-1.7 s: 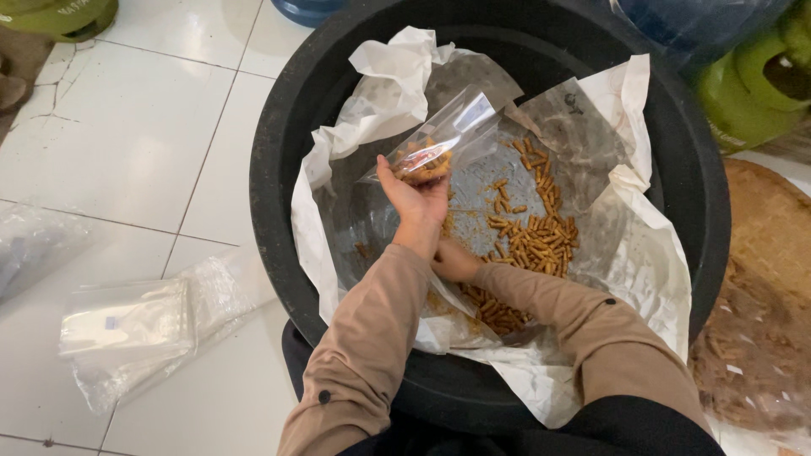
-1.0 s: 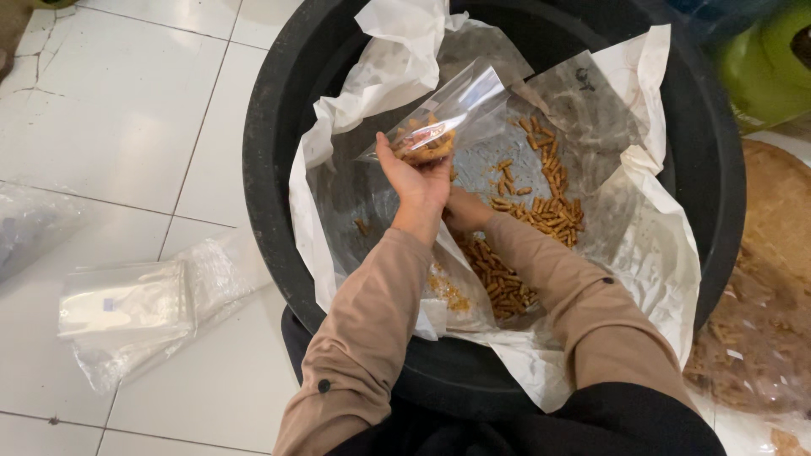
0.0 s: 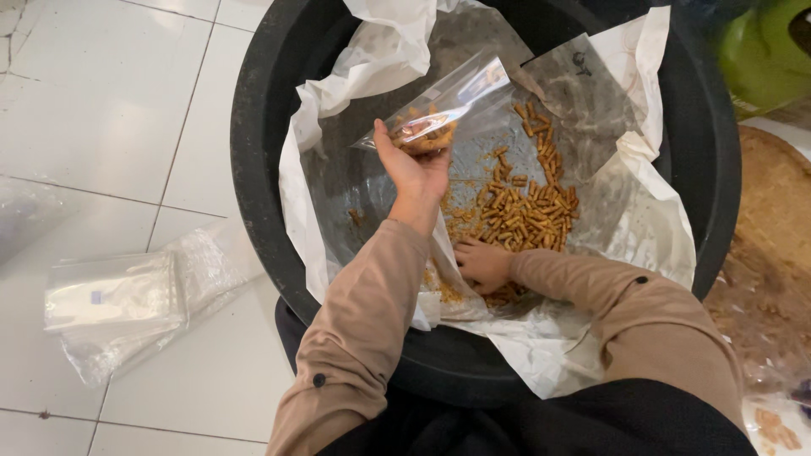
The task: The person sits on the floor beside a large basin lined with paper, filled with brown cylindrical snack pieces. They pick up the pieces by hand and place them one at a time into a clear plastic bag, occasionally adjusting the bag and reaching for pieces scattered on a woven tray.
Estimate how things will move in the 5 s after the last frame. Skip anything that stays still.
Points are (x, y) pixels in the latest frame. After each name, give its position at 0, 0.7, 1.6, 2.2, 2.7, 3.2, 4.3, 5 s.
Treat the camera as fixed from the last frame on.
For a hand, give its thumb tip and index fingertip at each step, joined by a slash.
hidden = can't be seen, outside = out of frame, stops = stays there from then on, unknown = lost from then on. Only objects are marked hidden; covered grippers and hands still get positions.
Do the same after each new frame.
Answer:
clear plastic snack bag: (441, 110) (445, 115) (449, 124) (445, 125) (448, 127) (447, 129) (445, 124) (436, 112)
left hand: (376, 124)/(410, 110) (377, 131)/(412, 121) (381, 136)/(414, 128) (378, 131)/(413, 125) (381, 130)/(416, 123) (382, 132)/(417, 124) (378, 132)/(412, 123) (369, 127)/(404, 117)
right hand: (473, 294)/(449, 277) (483, 313)/(469, 294) (492, 317)/(479, 303) (478, 303)/(460, 288) (486, 318)/(449, 313) (471, 292)/(462, 290) (473, 309)/(462, 304) (425, 151)/(425, 134)

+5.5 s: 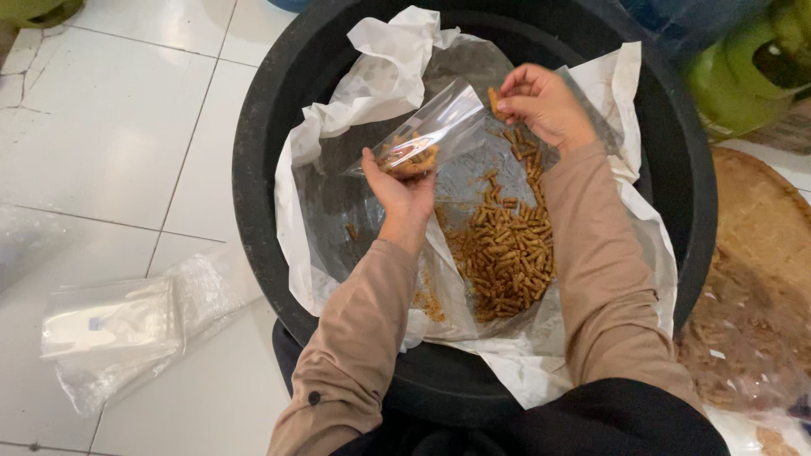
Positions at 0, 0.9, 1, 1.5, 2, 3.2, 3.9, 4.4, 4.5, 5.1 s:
clear plastic snack bag: (426, 133) (432, 146) (435, 146) (435, 145) (438, 143) (435, 132) (416, 124) (435, 136) (438, 134) (488, 157)
left hand: (364, 153)/(395, 136) (372, 154)/(404, 141) (375, 155)/(406, 142) (375, 155)/(405, 142) (377, 152)/(408, 138) (372, 150)/(404, 132) (370, 117)/(396, 97) (400, 111)/(414, 97) (410, 113)/(426, 103) (468, 149)/(483, 138)
right hand: (499, 100)/(502, 87) (483, 197)/(482, 179) (479, 199)/(491, 187) (478, 194)/(479, 174) (470, 235)/(482, 209) (515, 123)/(514, 119) (478, 176)/(450, 122) (475, 182)/(448, 148) (482, 168)/(468, 130) (507, 210)/(508, 146)

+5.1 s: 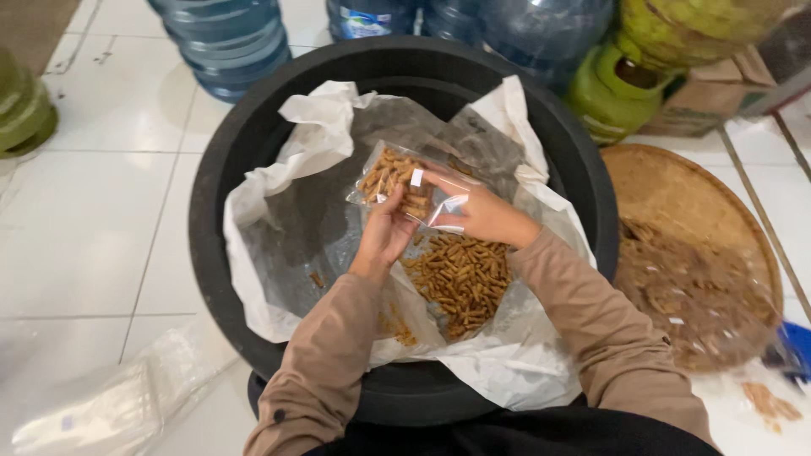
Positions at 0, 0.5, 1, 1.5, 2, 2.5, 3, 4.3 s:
clear plastic snack bag: (412, 186) (738, 181) hidden hidden hidden hidden hidden hidden
clear plastic snack bag: hidden hidden hidden hidden hidden hidden (53, 448) (432, 168)
left hand: (398, 184)/(410, 174) (405, 280)/(394, 252) (422, 278)/(412, 252) (426, 234)/(426, 197) (108, 390)/(81, 394) (70, 391)/outside (73, 448)/outside (393, 175)/(386, 164)
right hand: (432, 224)/(420, 173) (717, 218)/(759, 170) (599, 222)/(611, 213) (584, 203)/(596, 184) (477, 218)/(470, 185) (470, 228)/(462, 206) (475, 227)/(469, 206) (484, 169)/(486, 153)

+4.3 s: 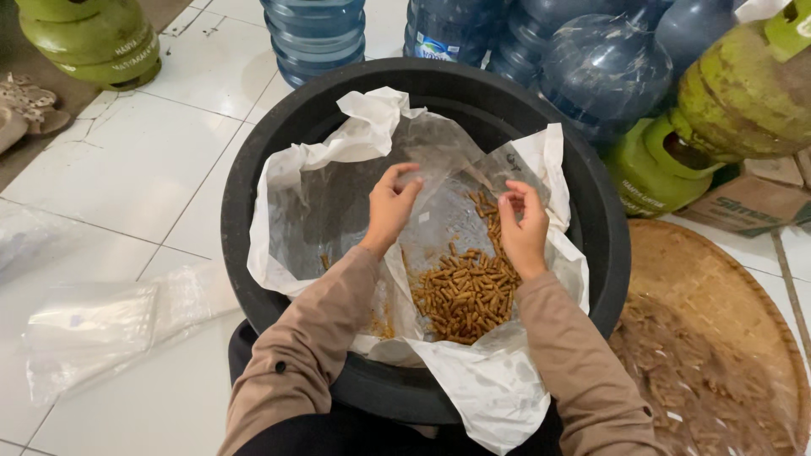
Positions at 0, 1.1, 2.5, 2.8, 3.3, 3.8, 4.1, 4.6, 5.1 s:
clear plastic snack bag: (454, 187) (446, 228) (372, 198) (377, 213) (384, 217) (391, 223) (403, 227) (406, 226) (403, 206)
left hand: (417, 186)/(414, 175) (461, 259)/(446, 210) (315, 169)/(321, 171) (333, 178)/(337, 181) (343, 177)/(348, 180) (348, 184)/(358, 191) (353, 191)/(365, 207) (361, 194)/(372, 209) (356, 195)/(375, 207)
right hand: (501, 200)/(507, 185) (465, 240)/(453, 226) (481, 184)/(470, 171) (469, 212)/(460, 190) (483, 215)/(481, 210) (489, 262)/(495, 257) (478, 286)/(494, 278) (480, 319)/(477, 277) (491, 244)/(485, 230)

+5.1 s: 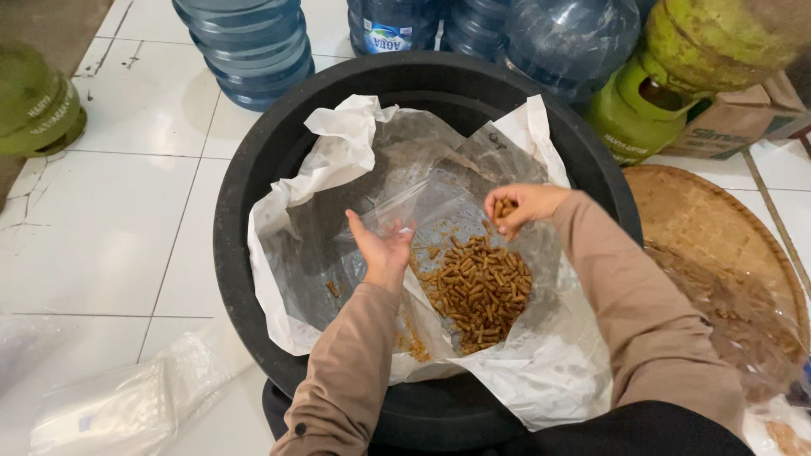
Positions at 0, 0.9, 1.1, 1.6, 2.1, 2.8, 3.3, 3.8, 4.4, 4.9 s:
clear plastic snack bag: (398, 210) (408, 198) (409, 199) (407, 198) (409, 201) (406, 202) (404, 199) (409, 200) (401, 195) (394, 189)
small bunch of brown snack sticks: (504, 208) (449, 161) (442, 166) (405, 215) (395, 218) (395, 219) (396, 218) (405, 219) hidden hidden
small bunch of brown snack sticks: hidden hidden hidden hidden hidden hidden (492, 222) (452, 157) hidden hidden
left hand: (349, 213)/(368, 217) (355, 212)/(396, 206) (353, 213)/(394, 199) (351, 216)/(399, 195) (341, 217)/(393, 203) (342, 214)/(394, 203) (348, 213)/(385, 202) (356, 214)/(391, 199) (353, 183)/(367, 171) (335, 202)/(357, 184)
right hand: (500, 233)/(490, 219) (447, 188)/(436, 157) (450, 189)/(439, 162) (429, 171)/(424, 174) (466, 231)/(475, 211) (483, 301)/(462, 275) (487, 239)/(487, 232) (441, 182)/(442, 165) (446, 227)/(416, 207) (438, 251)/(431, 221)

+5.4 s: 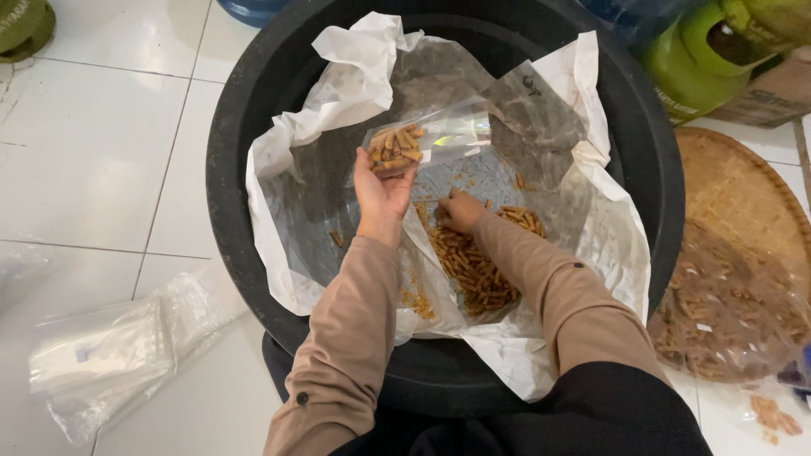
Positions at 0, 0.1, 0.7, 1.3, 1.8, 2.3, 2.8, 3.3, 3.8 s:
left hand: (358, 148)/(384, 133) (358, 149)/(383, 135) (362, 150)/(387, 137) (361, 152)/(386, 137) (367, 159)/(395, 140) (371, 159)/(399, 138) (355, 148)/(382, 131) (359, 153)/(383, 138) (352, 153)/(376, 133)
right hand: (435, 222)/(435, 208) (440, 221)/(434, 208) (448, 253)/(435, 226) (466, 231)/(462, 226) (544, 68)/(545, 66) (572, 68)/(547, 70) (425, 218)/(414, 211) (441, 240)/(432, 231) (440, 201)/(436, 202)

